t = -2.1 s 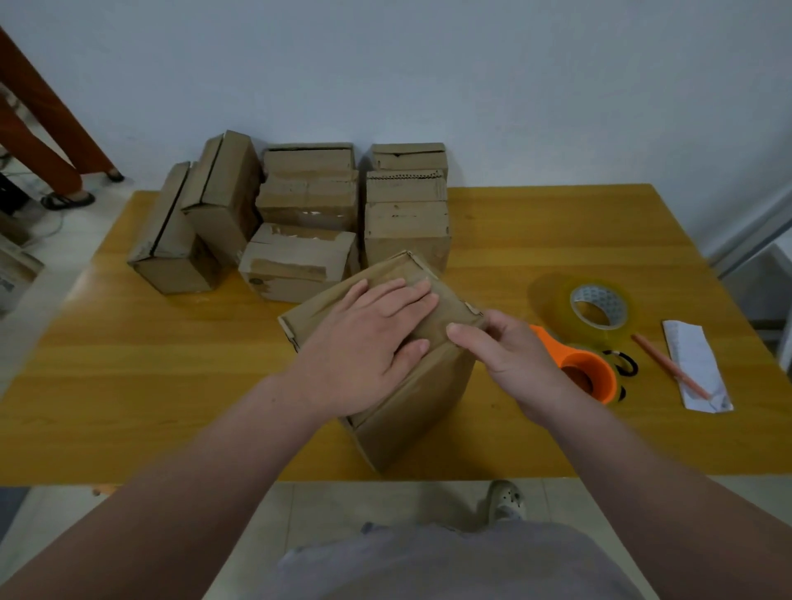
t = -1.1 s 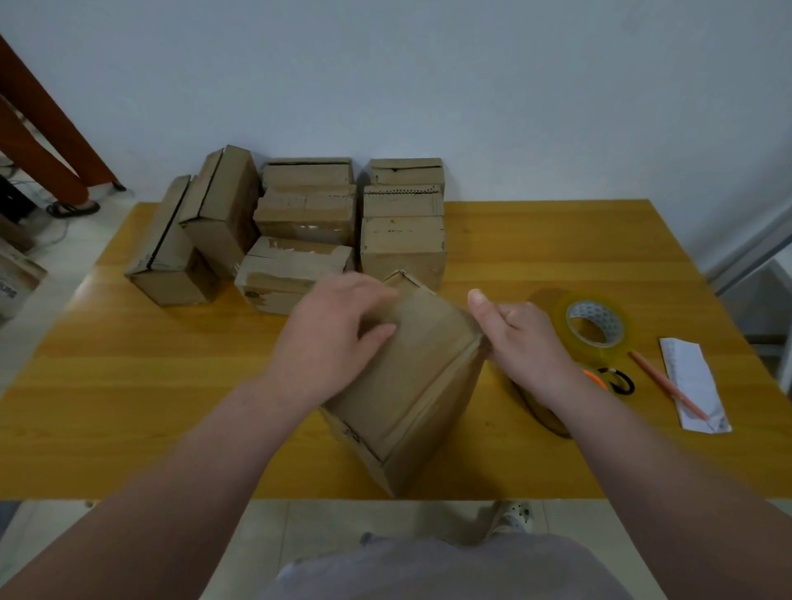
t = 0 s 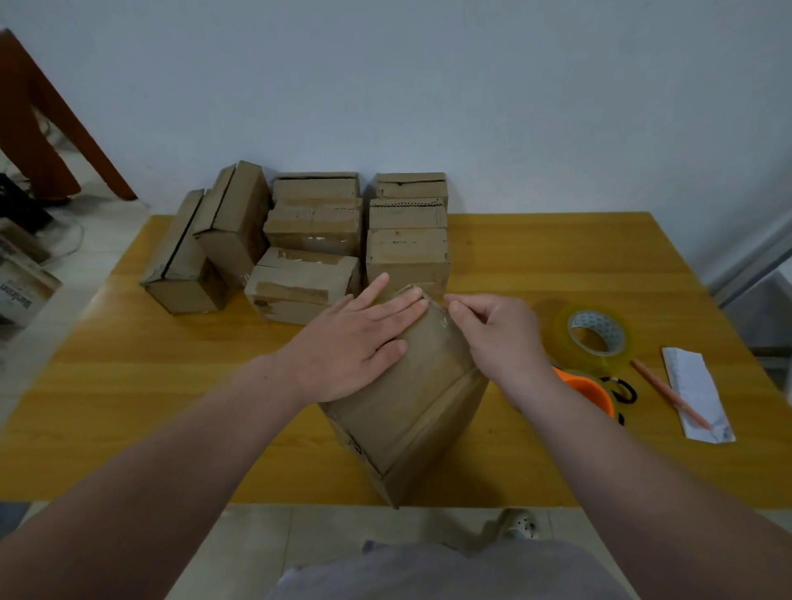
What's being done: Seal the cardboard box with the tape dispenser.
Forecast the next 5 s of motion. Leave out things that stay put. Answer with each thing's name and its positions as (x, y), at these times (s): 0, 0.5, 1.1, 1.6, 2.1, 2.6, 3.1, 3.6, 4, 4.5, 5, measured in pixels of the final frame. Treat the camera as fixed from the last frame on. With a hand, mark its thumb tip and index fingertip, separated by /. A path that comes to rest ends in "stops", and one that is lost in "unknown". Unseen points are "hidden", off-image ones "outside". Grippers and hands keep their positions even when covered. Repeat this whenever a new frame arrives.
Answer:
large cardboard box: (403, 388) (409, 385) (416, 380) (411, 380) (410, 382) (409, 383) (410, 385) (409, 384) (424, 381) (408, 345) (433, 349)
left hand: (410, 340)/(430, 294) (422, 363)/(438, 324) (430, 395)/(430, 341) (429, 390)/(430, 341) (424, 376)/(428, 342) (402, 354)/(410, 346) (402, 356)/(400, 355) (407, 354)/(397, 338) (455, 428)/(431, 317) (365, 350)/(352, 231) (369, 338)/(349, 278)
right hand: (454, 299)/(441, 293) (472, 294)/(454, 298) (462, 380)/(470, 319) (471, 433)/(471, 336) (438, 324)/(449, 264) (414, 356)/(413, 288) (422, 324)/(421, 272) (417, 342)/(412, 295) (497, 309)/(470, 341) (503, 313)/(490, 321) (505, 344)/(509, 337)

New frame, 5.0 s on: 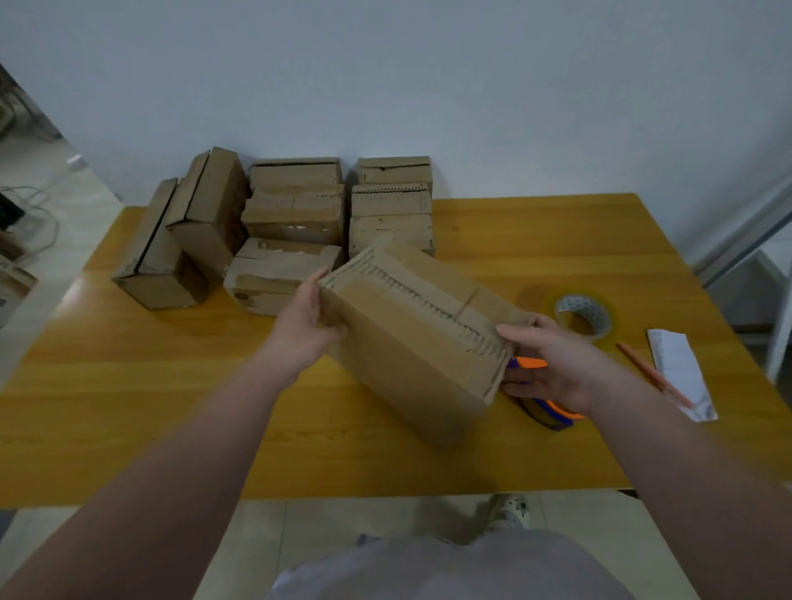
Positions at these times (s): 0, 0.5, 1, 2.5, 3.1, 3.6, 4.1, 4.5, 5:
large cardboard box: (418, 339) (431, 341) (412, 317) (403, 319) (403, 319) (404, 319) (421, 321) (433, 322) (432, 324)
orange and blue tape dispenser: (542, 393) (535, 368) (535, 367) (505, 357) (496, 363) (492, 359) (551, 362) (578, 377) (581, 405)
left hand: (351, 330)/(329, 268) (463, 397)/(441, 306) (408, 366)/(426, 308) (327, 339)/(325, 357) (338, 351)/(345, 372) (363, 362)/(343, 323) (459, 407)/(424, 328) (460, 397)/(447, 340) (462, 396)/(452, 345)
right hand: (490, 332)/(495, 324) (525, 382)/(541, 367) (556, 374)/(551, 335) (516, 391)/(493, 317) (506, 399)/(486, 327) (505, 397)/(488, 327) (536, 404)/(508, 328) (561, 400)/(516, 342) (550, 389)/(522, 360)

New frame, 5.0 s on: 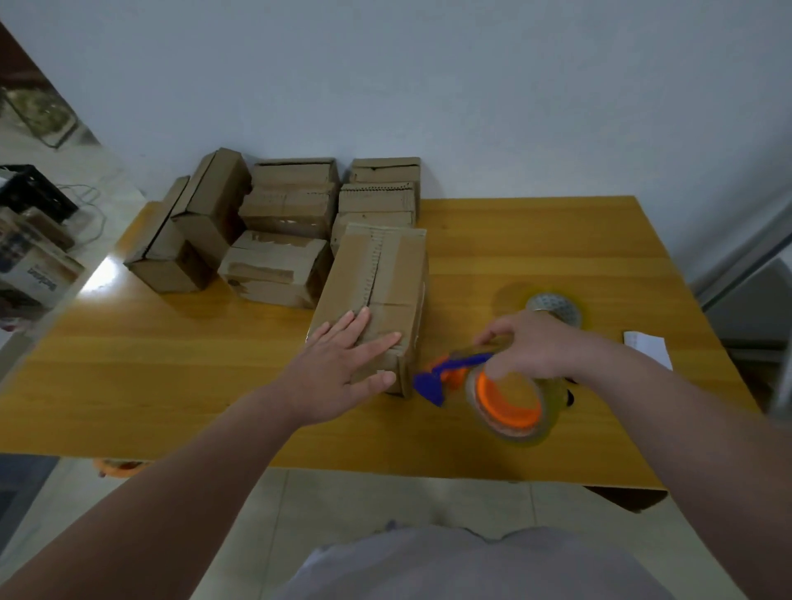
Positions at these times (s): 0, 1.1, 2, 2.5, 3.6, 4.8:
large cardboard box: (371, 307) (366, 302) (362, 307) (359, 305) (312, 351) (312, 344)
orange and blue tape dispenser: (488, 384) (429, 389) stops
left hand: (393, 374)/(400, 330) (316, 333)/(325, 321) (306, 343)/(320, 321) (329, 388)/(295, 327) (374, 349)/(355, 253) (334, 329)/(343, 302)
right hand: (484, 374)/(466, 348) (402, 346)/(402, 322) (392, 358)/(392, 316) (377, 360)/(354, 316) (340, 309)/(359, 321) (350, 373)/(364, 267)

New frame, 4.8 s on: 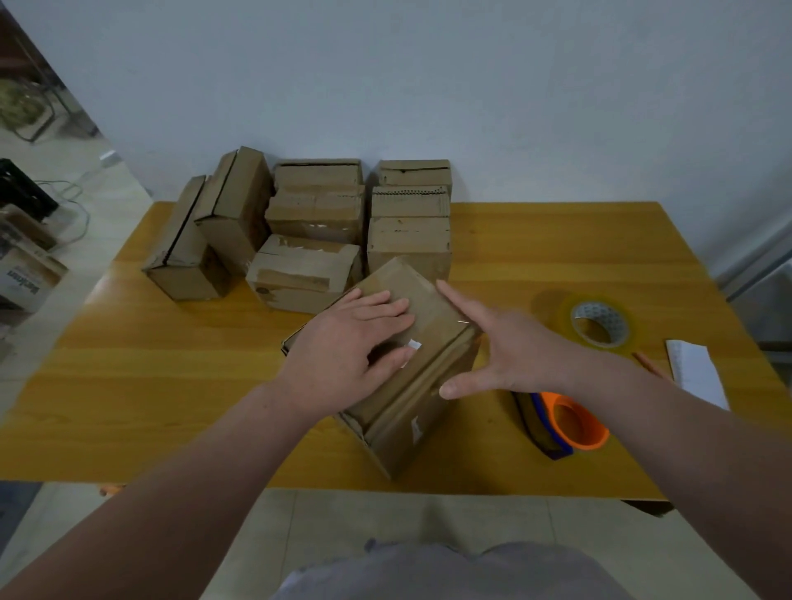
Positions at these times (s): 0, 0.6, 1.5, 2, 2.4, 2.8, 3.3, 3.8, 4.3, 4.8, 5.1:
large cardboard box: (389, 364) (387, 362) (387, 338) (427, 330) (425, 329) (422, 330) (424, 329) (424, 330) (470, 297) (607, 194) (667, 188)
left hand: (414, 347)/(411, 316) (405, 339)/(411, 326) (348, 296)/(321, 258) (418, 384)/(408, 302) (451, 386)/(470, 329) (444, 393)/(475, 344) (446, 352)/(457, 305) (405, 266)/(387, 255) (470, 201)/(467, 221) (631, 91)/(611, 113) (630, 125)/(614, 138)
right hand: (437, 396)/(433, 279) (410, 330)/(409, 259) (425, 297)/(424, 262) (453, 350)/(458, 297) (474, 345)/(467, 304) (472, 340)/(467, 298) (473, 343)/(464, 304) (460, 324)/(465, 295) (438, 294)/(520, 258) (612, 169)/(644, 147) (656, 179)/(711, 133)

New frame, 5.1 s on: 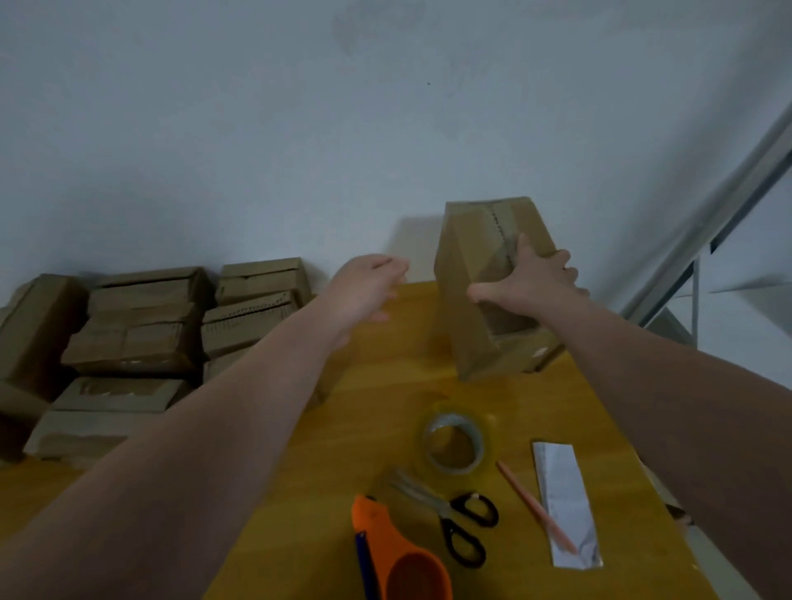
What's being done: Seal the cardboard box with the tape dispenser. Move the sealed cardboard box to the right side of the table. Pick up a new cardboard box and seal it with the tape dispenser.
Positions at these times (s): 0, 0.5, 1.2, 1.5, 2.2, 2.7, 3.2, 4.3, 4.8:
large cardboard box: (500, 285) (515, 288) stops
orange and blue tape dispenser: (396, 557) (396, 557) (396, 557) (396, 557) (396, 557) (397, 533) (412, 516) (272, 470) (262, 476)
small cardboard box: (247, 371) (247, 371) (247, 371) (252, 376) (233, 508) (212, 548) (196, 570) outside outside
left hand: (406, 257)/(407, 261) (410, 280)/(413, 287) (300, 328)/(292, 312) (284, 404)/(261, 345) (242, 539)/(265, 480) (234, 555)/(258, 495) (219, 568)/(248, 503) (147, 471)/(177, 494) (161, 501)/(158, 492)
right hand: (465, 294)/(519, 235) (480, 286)/(524, 246) (385, 309)/(391, 294) (320, 373)/(325, 350) (297, 481)/(317, 462) (346, 540)/(367, 536) (368, 555)/(386, 522) (224, 544)/(235, 440) (217, 550)/(218, 448)

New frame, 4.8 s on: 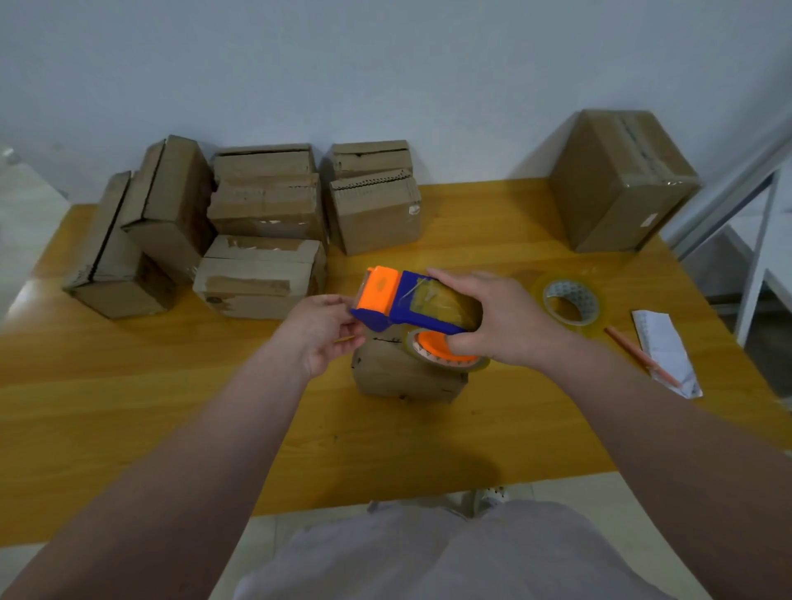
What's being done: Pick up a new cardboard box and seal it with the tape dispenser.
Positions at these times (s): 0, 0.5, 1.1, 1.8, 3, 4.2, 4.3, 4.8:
orange and blue tape dispenser: (421, 312) (434, 325) (429, 326) (427, 326) (487, 338) (498, 363) (494, 364) (526, 359)
small cardboard box: (408, 367) (408, 367) (408, 367) (409, 365) (437, 345) (440, 316) stops
left hand: (363, 311)/(361, 302) (347, 326)/(347, 326) (348, 332)/(347, 344) (384, 373)/(390, 345) (435, 378)/(430, 298) (493, 374)/(454, 300) (489, 373)/(454, 301) (479, 380)/(450, 310)
right hand: (433, 337)/(424, 260) (445, 339)/(413, 273) (431, 328)/(402, 278) (426, 325)/(401, 277) (507, 356)/(482, 298) (531, 365)/(504, 311) (525, 364)/(500, 310) (573, 361)/(548, 300)

